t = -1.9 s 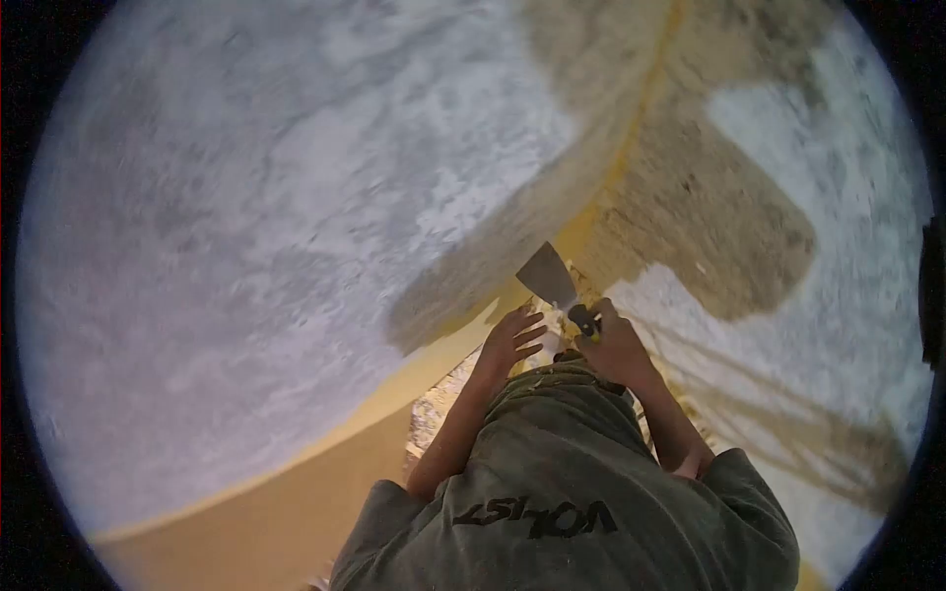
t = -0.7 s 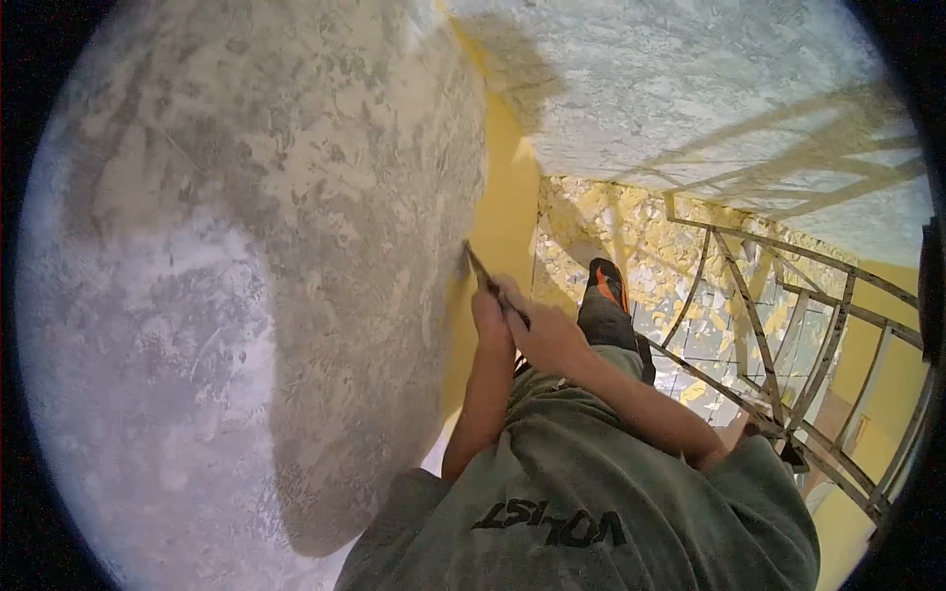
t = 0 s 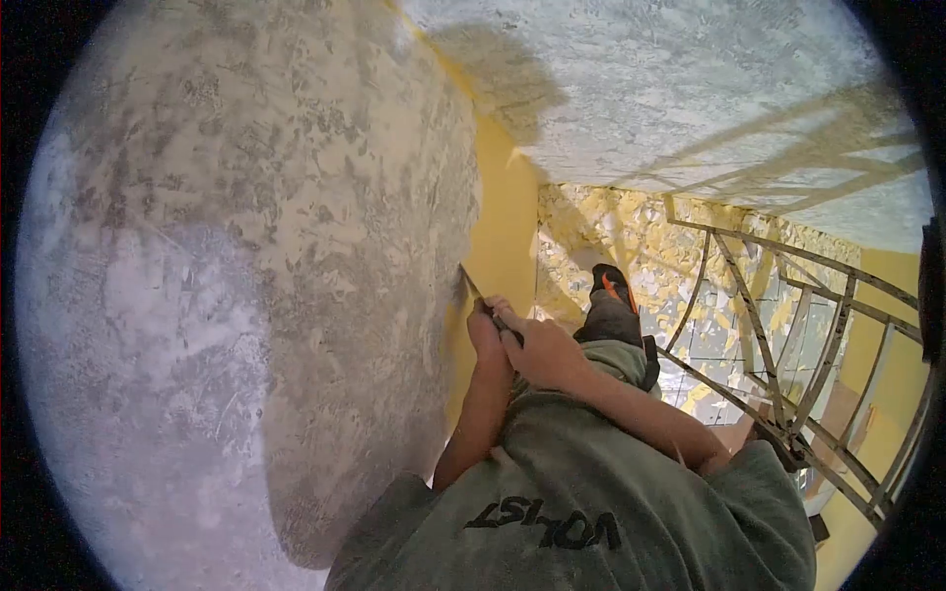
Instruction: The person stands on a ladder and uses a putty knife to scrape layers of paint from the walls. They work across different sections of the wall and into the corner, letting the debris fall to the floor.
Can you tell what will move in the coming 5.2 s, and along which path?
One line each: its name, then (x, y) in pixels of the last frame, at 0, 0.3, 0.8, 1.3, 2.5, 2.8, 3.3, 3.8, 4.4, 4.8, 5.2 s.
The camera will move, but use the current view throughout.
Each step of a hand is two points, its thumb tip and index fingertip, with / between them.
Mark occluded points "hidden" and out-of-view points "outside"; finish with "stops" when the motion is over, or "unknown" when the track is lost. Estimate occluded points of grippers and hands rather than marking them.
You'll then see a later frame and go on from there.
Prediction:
putty knife with gray and yellow handle: (489, 307) (490, 288) (490, 274) (494, 274) (500, 246) (500, 227) (504, 214) (500, 189) (503, 178) (499, 171) (502, 165)
left hand: (476, 291)/(481, 294) (486, 284)/(499, 282) (488, 271)/(494, 269) (493, 267)/(501, 262) (491, 250)/(503, 242) (492, 229)/(504, 224) (501, 212)/(509, 211) (498, 193)/(504, 190) (499, 179)/(502, 180) (496, 172)/(499, 169) (501, 170)/(506, 169)
right hand: (508, 334)/(502, 306) (509, 322)/(501, 291) (507, 297)/(501, 274) (513, 284)/(505, 263) (510, 255)/(506, 228) (513, 242)/(510, 211) (523, 219)/(515, 205) (513, 200)/(508, 178) (518, 186)/(511, 170) (515, 178)/(509, 160) (518, 175)/(513, 167)

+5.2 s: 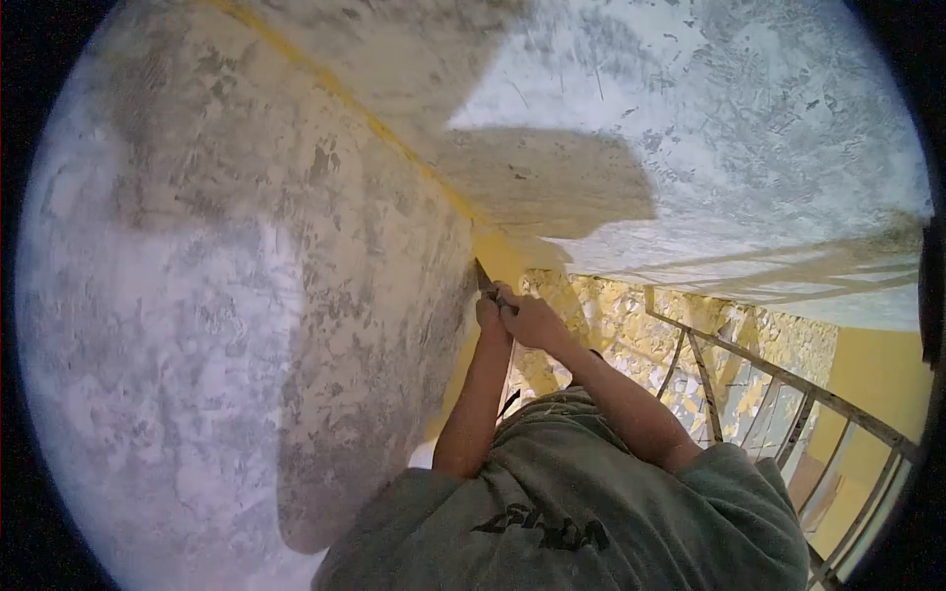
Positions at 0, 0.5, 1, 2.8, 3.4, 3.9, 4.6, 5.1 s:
putty knife with gray and yellow handle: (492, 291) (485, 304) (493, 305) (496, 265) (495, 265) (495, 325) (472, 413) (465, 458)
left hand: (490, 289)/(495, 291) (485, 292)/(493, 290) (485, 295)/(493, 293) (491, 264)/(496, 262) (487, 256)/(501, 261) (491, 327)/(502, 322) (461, 394)/(480, 392) (452, 438)/(469, 443)
right hand: (505, 314)/(501, 299) (496, 321)/(494, 299) (504, 323)/(501, 303) (511, 287)/(511, 272) (502, 280)/(503, 263) (510, 347)/(511, 333) (491, 444)/(488, 421) (476, 481)/(477, 463)

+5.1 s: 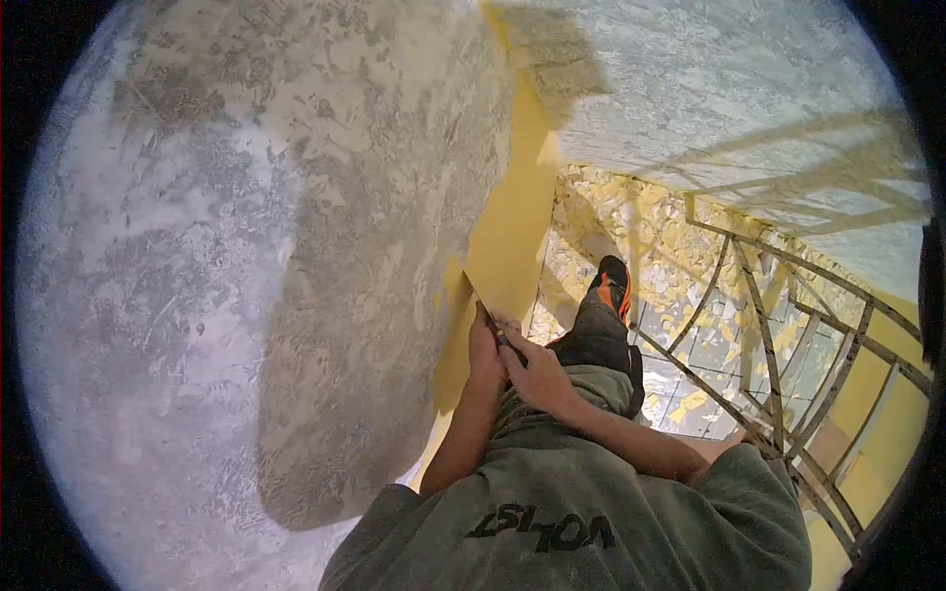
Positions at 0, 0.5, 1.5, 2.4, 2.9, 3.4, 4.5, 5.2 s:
putty knife with gray and yellow handle: (492, 322) (499, 292) (508, 270) (515, 237) (515, 221) (521, 212) (521, 183) (539, 117)
left hand: (477, 298)/(498, 303) (482, 278)/(504, 282) (494, 251)/(515, 253) (505, 233)/(524, 234) (507, 219)/(513, 223) (517, 210)/(522, 211) (514, 182)/(513, 182) (533, 126)/(541, 124)
right hand: (504, 349)/(506, 328) (513, 321)/(513, 307) (524, 291)/(523, 282) (533, 259)/(532, 252) (525, 226)/(522, 215) (541, 219)/(534, 212) (538, 183)/(532, 179) (555, 122)/(547, 120)

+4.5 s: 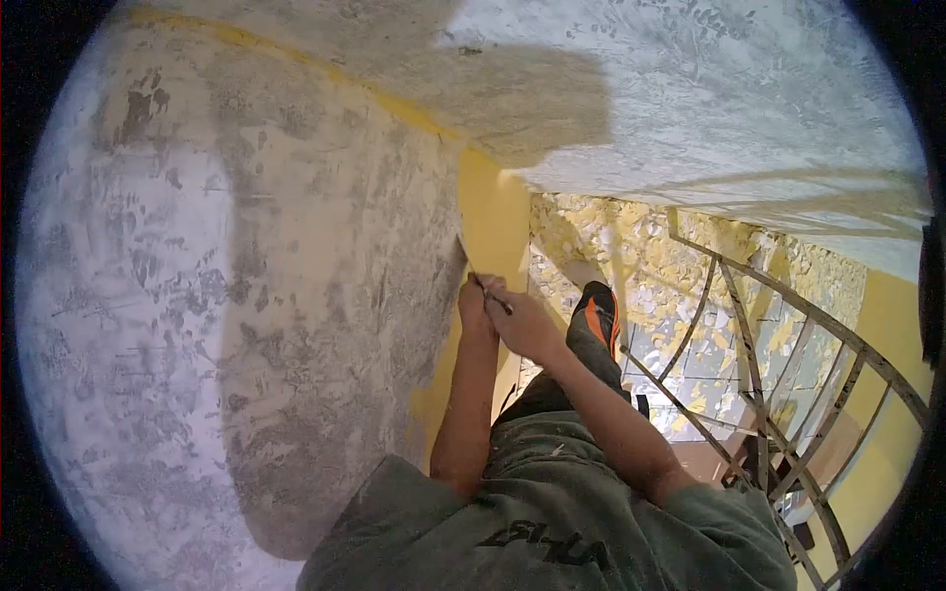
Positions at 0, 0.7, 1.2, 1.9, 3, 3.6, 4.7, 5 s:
putty knife with gray and yellow handle: (479, 281) (487, 210) (471, 222) (431, 163) (455, 418) (464, 426) (443, 466) (444, 465)
left hand: (475, 266)/(473, 269) (485, 208)/(493, 207) (460, 198)/(480, 202) (428, 158)/(447, 158) (439, 430)/(459, 389) (447, 426)/(447, 412) (436, 469)/(438, 453) (433, 467)/(435, 455)
right hand: (491, 300)/(487, 287) (501, 232)/(494, 222) (487, 244)/(482, 215) (454, 215)/(448, 183) (479, 423)/(460, 402) (477, 437)/(458, 427) (456, 477)/(441, 469) (461, 473)/(445, 465)

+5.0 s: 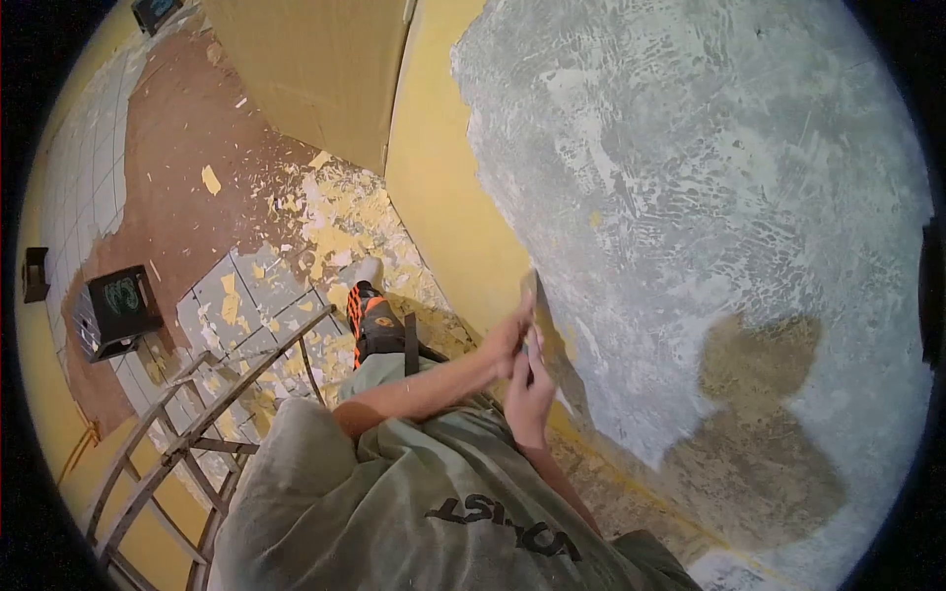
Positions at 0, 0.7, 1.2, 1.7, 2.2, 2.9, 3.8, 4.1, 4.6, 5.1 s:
putty knife with gray and yellow handle: (529, 325) (501, 289) (513, 310) (483, 230) (468, 216) (471, 224) (459, 173) (477, 157) (474, 119) (455, 91)
left hand: (528, 292)/(537, 319) (505, 264)/(514, 291) (512, 278)/(523, 308) (482, 195)/(490, 229) (472, 186)/(482, 218) (475, 193)/(482, 220) (468, 142)/(476, 178) (472, 103)/(488, 129) (475, 68)/(487, 98) (458, 36)/(468, 65)
right hand: (524, 358)/(531, 333) (500, 328)/(506, 304) (509, 342)/(519, 315) (484, 260)/(494, 227) (463, 242)/(476, 208) (466, 251)/(477, 220) (449, 206)/(466, 164) (483, 186)/(501, 165) (481, 143)/(487, 131) (446, 102)/(457, 94)

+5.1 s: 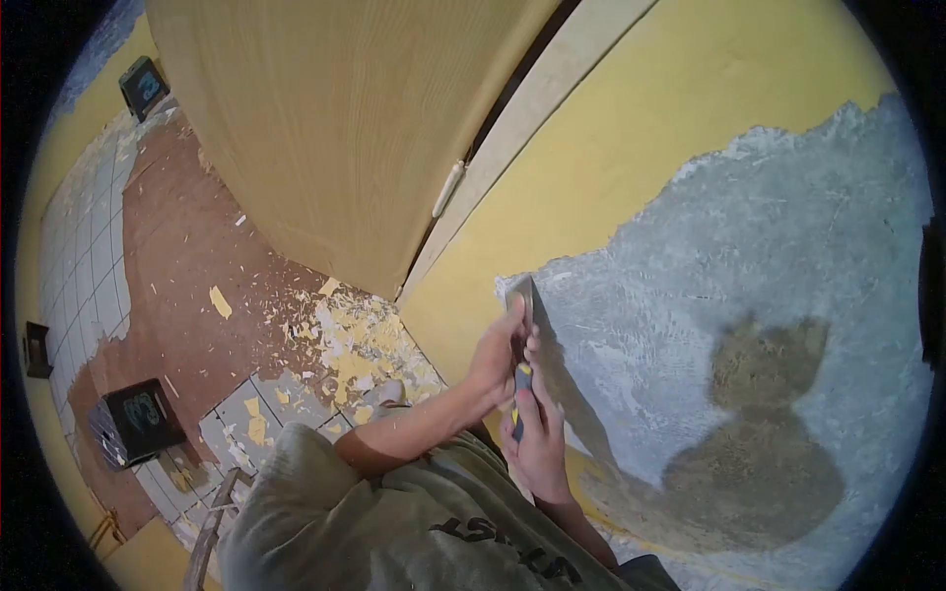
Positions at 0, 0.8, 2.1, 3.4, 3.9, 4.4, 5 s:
putty knife with gray and yellow handle: (522, 356) (519, 359) (528, 379) (529, 367) (528, 332) (557, 446) (561, 441)
left hand: (513, 289)/(524, 318) (512, 290)/(520, 317) (527, 314)/(532, 343) (537, 295)/(539, 326) (520, 261)/(528, 299) (608, 277)/(575, 214) (543, 402)/(560, 413)
right hand: (523, 383)/(521, 353) (521, 384)/(515, 357) (531, 411)/(532, 381) (518, 396)/(523, 363) (528, 373)/(518, 348) (565, 469)/(561, 453) (568, 459)/(559, 459)

